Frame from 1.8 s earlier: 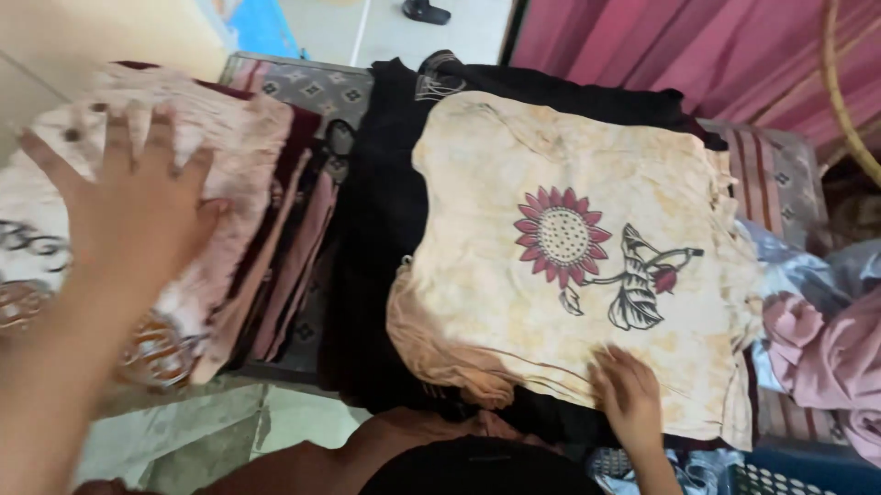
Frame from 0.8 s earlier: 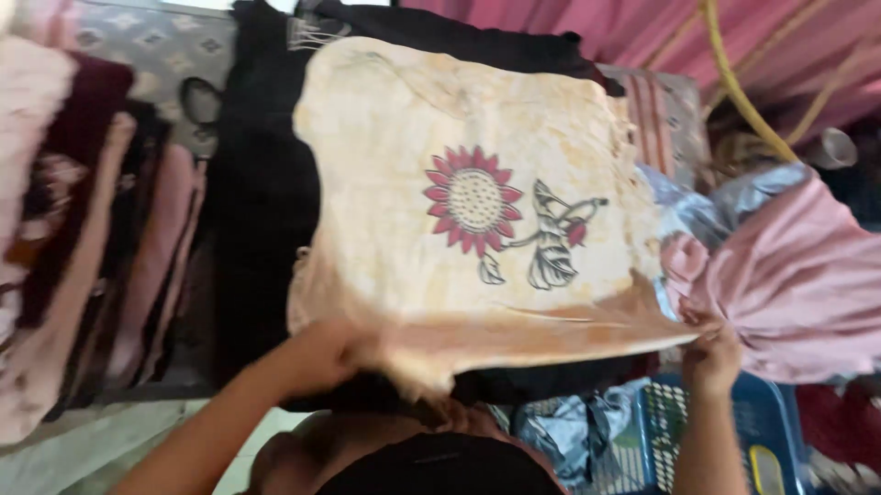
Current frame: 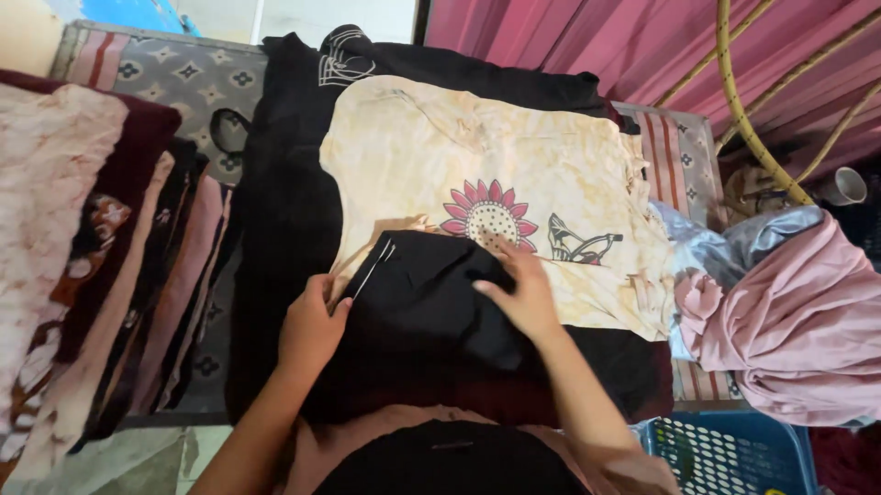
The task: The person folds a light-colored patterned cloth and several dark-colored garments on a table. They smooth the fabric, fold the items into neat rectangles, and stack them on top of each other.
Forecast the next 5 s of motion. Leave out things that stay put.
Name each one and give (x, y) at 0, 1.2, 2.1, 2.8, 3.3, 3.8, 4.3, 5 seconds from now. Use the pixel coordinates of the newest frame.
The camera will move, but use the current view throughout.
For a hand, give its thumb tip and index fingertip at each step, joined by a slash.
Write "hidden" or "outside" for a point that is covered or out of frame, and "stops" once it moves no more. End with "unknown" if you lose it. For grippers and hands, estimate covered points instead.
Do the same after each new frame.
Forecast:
cream sunflower-print garment: (496, 199) (485, 193) (491, 225) (464, 219) (470, 202) (467, 238) (466, 242) (476, 239)
black garment with white embroidery: (413, 309) (423, 131) stops
left hand: (349, 294)/(334, 277) (360, 253)/(352, 251) (316, 337)/(316, 331) (405, 300)/(408, 266) (355, 106)/(335, 77) (315, 209)/(329, 195) (299, 226)/(313, 213) (318, 172)/(306, 179)
right hand: (480, 284)/(502, 244) (674, 256)/(678, 248) (687, 298)/(680, 305) (558, 243)/(559, 227) (578, 131)/(573, 105) (635, 226)/(638, 215) (626, 268)/(626, 254) (620, 195)/(636, 184)

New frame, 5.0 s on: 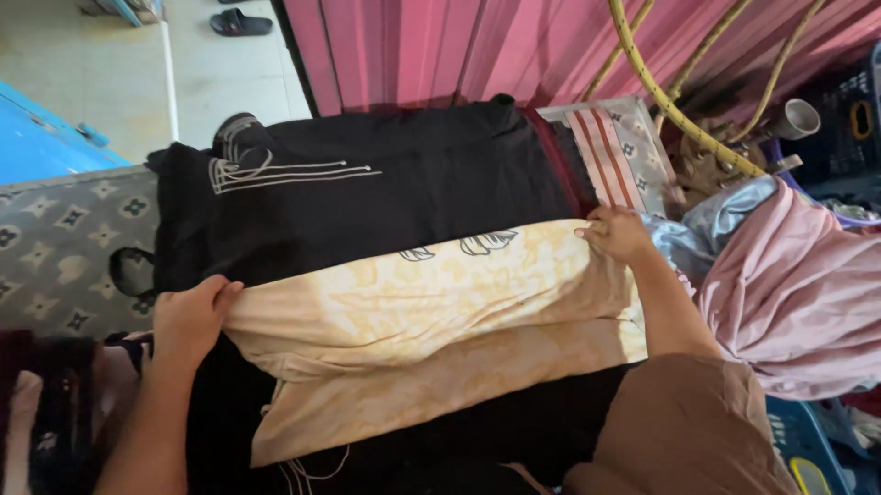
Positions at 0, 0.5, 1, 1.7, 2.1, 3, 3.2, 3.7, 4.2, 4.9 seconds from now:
cream sunflower-print garment: (434, 323) (424, 316) (417, 318) (419, 314) (417, 317) (412, 311) (412, 310) (416, 305) (450, 306) (395, 327)
light blue satin garment: (702, 231) (702, 231) (702, 231) (668, 226) (680, 230) (653, 246) stops
left hand: (237, 286)/(224, 295) (411, 330)/(413, 291) (409, 330)/(409, 293) (407, 328)/(409, 292) (405, 329)/(406, 294) (405, 326)/(406, 289) (403, 328)/(403, 290) (557, 256)/(565, 231) (549, 229)/(560, 222) (541, 299)/(526, 289)
right hand: (577, 234)/(590, 218) (572, 248)/(576, 226) (564, 247)/(573, 222) (583, 281)/(592, 236) (667, 271)/(669, 263) (549, 246)/(556, 236) (491, 288)/(494, 268) (615, 328)/(617, 339) (613, 353)/(620, 344) (541, 336)/(557, 329)

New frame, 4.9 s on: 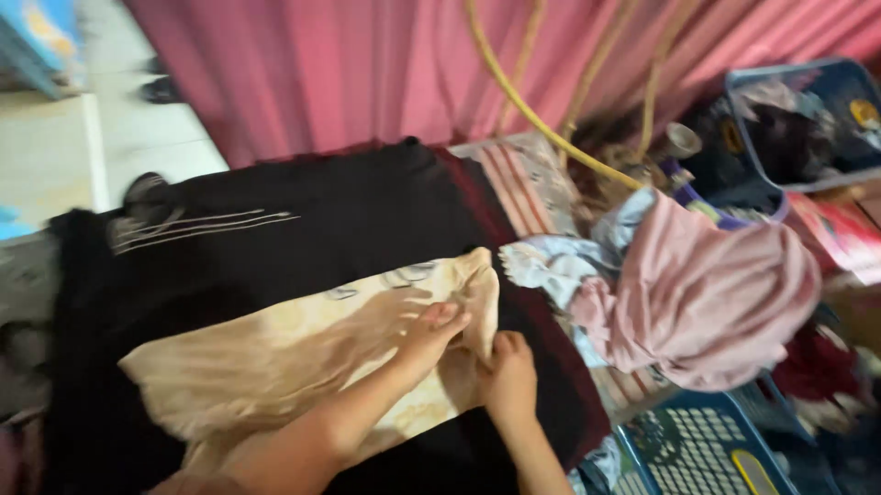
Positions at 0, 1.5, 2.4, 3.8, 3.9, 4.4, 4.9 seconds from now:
cream sunflower-print garment: (324, 364) (323, 389) (294, 418) hidden hidden outside outside
left hand: (470, 321)/(459, 312) (253, 326)/(233, 313) (202, 468)/(187, 440) unknown
right hand: (475, 358)/(491, 350) (263, 493)/(241, 470) (398, 386)/(400, 372) unknown

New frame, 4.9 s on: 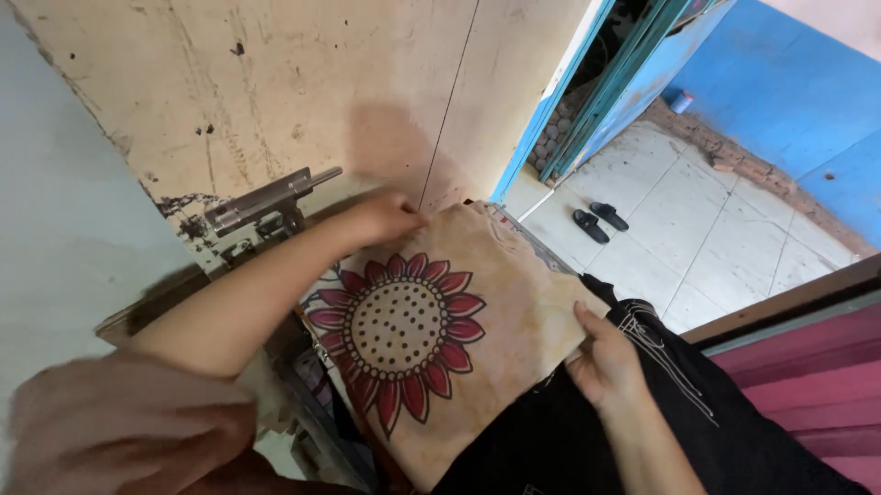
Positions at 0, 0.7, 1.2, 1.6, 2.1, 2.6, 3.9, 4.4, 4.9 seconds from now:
cream sunflower-print garment: (447, 330) (436, 319) (412, 303) stops
black garment with white embroidery: (606, 440) (606, 440) (606, 440) (606, 440) outside (659, 484) (721, 484) (684, 475) outside
left hand: (427, 221)/(414, 220) (368, 253)/(363, 217) (495, 339)/(508, 274) outside/(511, 472) outside (462, 475)/(455, 473) unknown
right hand: (579, 303)/(559, 294) (428, 280)/(440, 240) outside/(682, 469) outside outside outside outside outside outside

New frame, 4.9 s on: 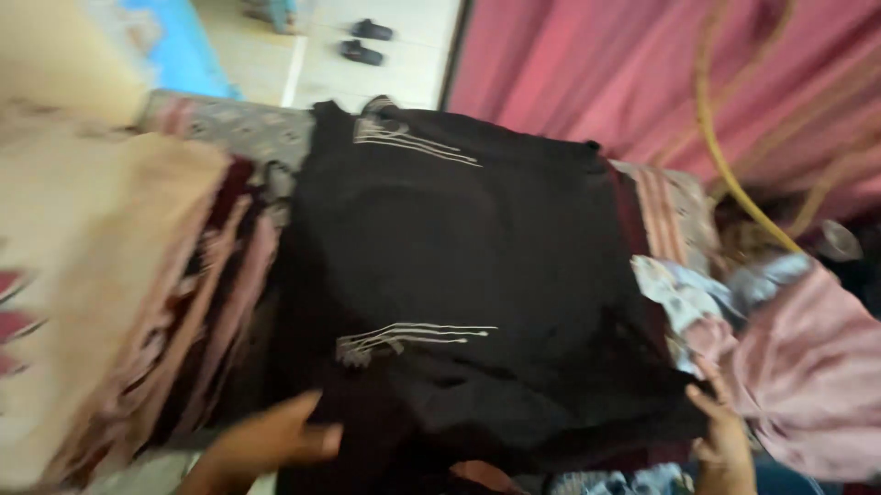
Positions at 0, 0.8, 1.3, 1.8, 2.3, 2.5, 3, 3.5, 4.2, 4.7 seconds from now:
black garment with white embroidery: (461, 282) (452, 247) (432, 224) (419, 226) (449, 247) (446, 246) (445, 245) (434, 255) (474, 236) (517, 248)
right hand: (688, 386)/(700, 355) (421, 306)/(421, 283) (355, 266)/(347, 240) (412, 237)/(415, 235) (525, 287)/(525, 272) (647, 355)/(652, 351) (634, 332)/(651, 336) (644, 367)/(657, 364) (604, 471)/(607, 468) outside

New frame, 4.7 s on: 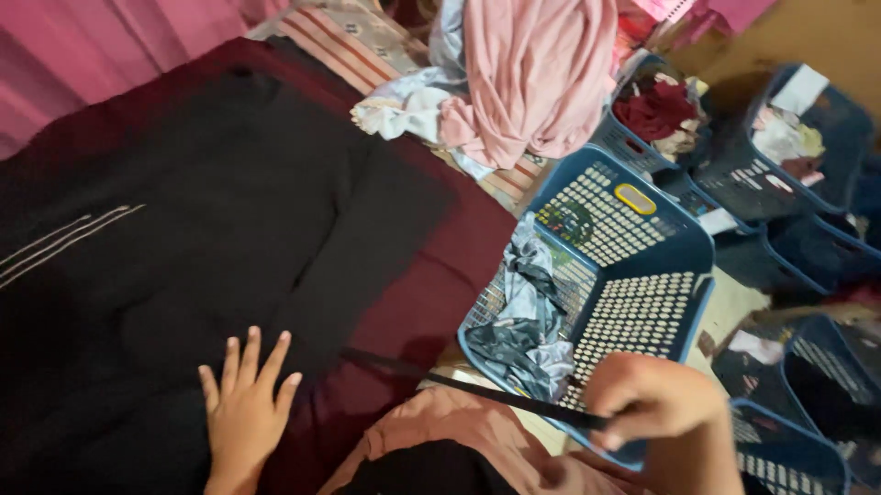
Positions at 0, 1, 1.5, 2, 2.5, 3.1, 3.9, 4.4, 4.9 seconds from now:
black garment with white embroidery: (179, 268) (203, 340) (160, 334) (153, 377) (205, 322) (209, 320) (176, 348) (210, 311) (208, 304)
left hand: (296, 372)/(281, 333) outside outside outside outside outside outside outside outside
right hand: (602, 445)/(609, 439) (144, 417)/(115, 390) (86, 391)/(100, 347) (172, 279)/(176, 271) (395, 226)/(379, 227) (402, 217)/(400, 220) (292, 328)/(273, 316) (448, 209)/(471, 201) (467, 219)/(475, 203)

